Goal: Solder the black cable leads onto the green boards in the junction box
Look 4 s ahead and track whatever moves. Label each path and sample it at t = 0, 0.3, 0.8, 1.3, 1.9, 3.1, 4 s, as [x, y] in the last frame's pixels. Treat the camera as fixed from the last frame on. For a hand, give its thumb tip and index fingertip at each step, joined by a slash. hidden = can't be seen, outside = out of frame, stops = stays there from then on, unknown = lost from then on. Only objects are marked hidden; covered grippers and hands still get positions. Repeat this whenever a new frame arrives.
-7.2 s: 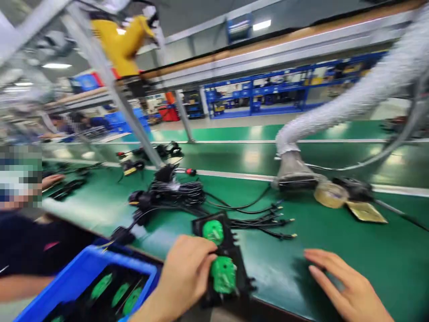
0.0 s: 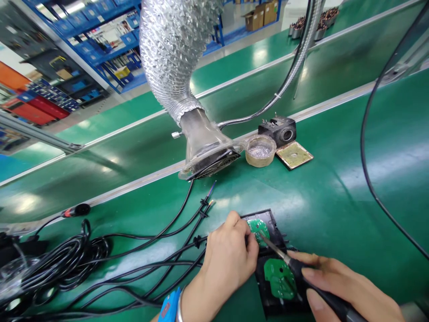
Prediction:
soldering iron: [315, 282] [317, 286] [316, 286] [319, 286] [322, 282] [350, 235] [342, 240]
black cable with stripped leads: [174, 291] [174, 292] [170, 295] [169, 298] [169, 299] [138, 315] [142, 306]
left hand: [248, 237]/[248, 240] [246, 239]/[251, 239] [245, 244]/[253, 247] stops
right hand: [314, 289]/[307, 276] [309, 284]/[302, 274] [308, 281]/[298, 271] [307, 278]/[298, 270] [315, 278]/[307, 272] [316, 242]/[312, 249] [308, 245]/[297, 255]

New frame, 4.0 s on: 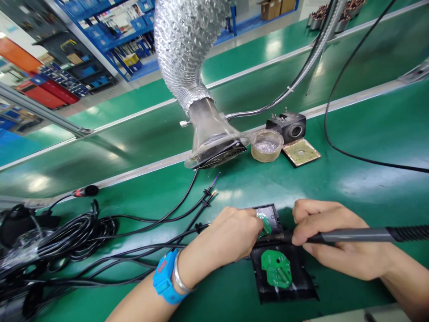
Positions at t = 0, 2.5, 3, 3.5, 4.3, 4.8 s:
black junction box with green board: [282, 271] hidden hidden [264, 279] [282, 309] [282, 309]
soldering iron: [342, 236] hidden hidden [292, 245] [338, 304] [322, 316]
black cable with stripped leads: [147, 276] [172, 241] stops
black cable with stripped leads: hidden [103, 282] [154, 275] hidden outside outside
left hand: [255, 230]/[251, 237] [191, 244]/[198, 246] [212, 255]/[206, 238] unknown

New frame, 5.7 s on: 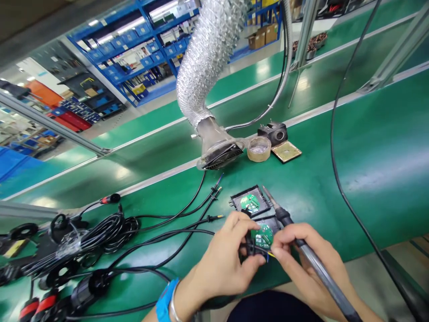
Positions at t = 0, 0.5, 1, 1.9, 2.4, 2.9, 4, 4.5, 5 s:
soldering iron: [305, 250] [291, 237] [281, 231] [283, 222] [290, 241] [305, 248] [304, 260] [307, 261] [313, 250]
black cable with stripped leads: [161, 276] [164, 274] [168, 271] [170, 272] [171, 273] [172, 275] stops
left hand: [260, 258]/[263, 238] [252, 242]/[255, 244] [251, 240]/[258, 239] [249, 237]/[255, 238] [254, 240]/[258, 236] [251, 238]/[256, 239] stops
right hand: [275, 249]/[279, 245] [279, 232]/[273, 222] [269, 229]/[268, 218] [274, 221]/[268, 212] [273, 235]/[270, 229] [293, 244]/[279, 226] [302, 257]/[286, 249] [310, 262]/[296, 255] [307, 250]/[295, 245]

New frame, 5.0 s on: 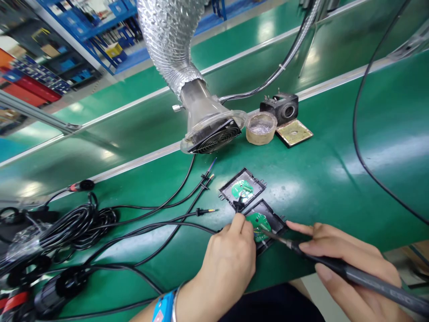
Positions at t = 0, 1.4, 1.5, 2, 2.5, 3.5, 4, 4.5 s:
soldering iron: [332, 265] [339, 279] [340, 280] [347, 280] [346, 281] [363, 271] [339, 266] [335, 266]
right hand: [321, 262]/[307, 257] [313, 272]/[300, 264] [313, 272]/[301, 264] [316, 270]/[303, 262] [312, 270]/[301, 262] [329, 252]/[312, 227] [312, 256]/[308, 270] [310, 254]/[308, 274]

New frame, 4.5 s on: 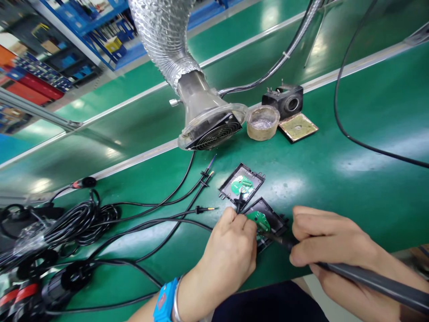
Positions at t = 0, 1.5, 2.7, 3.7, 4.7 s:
soldering iron: [339, 268] [297, 245] [329, 252] [327, 246] [343, 245]
black cable with stripped leads: [151, 277] [148, 277] [145, 274] [148, 267] [147, 270]
right hand: [312, 255]/[310, 276] [278, 239]/[269, 227] [314, 249]/[295, 260] [309, 239]/[300, 261] [333, 244]/[317, 256]

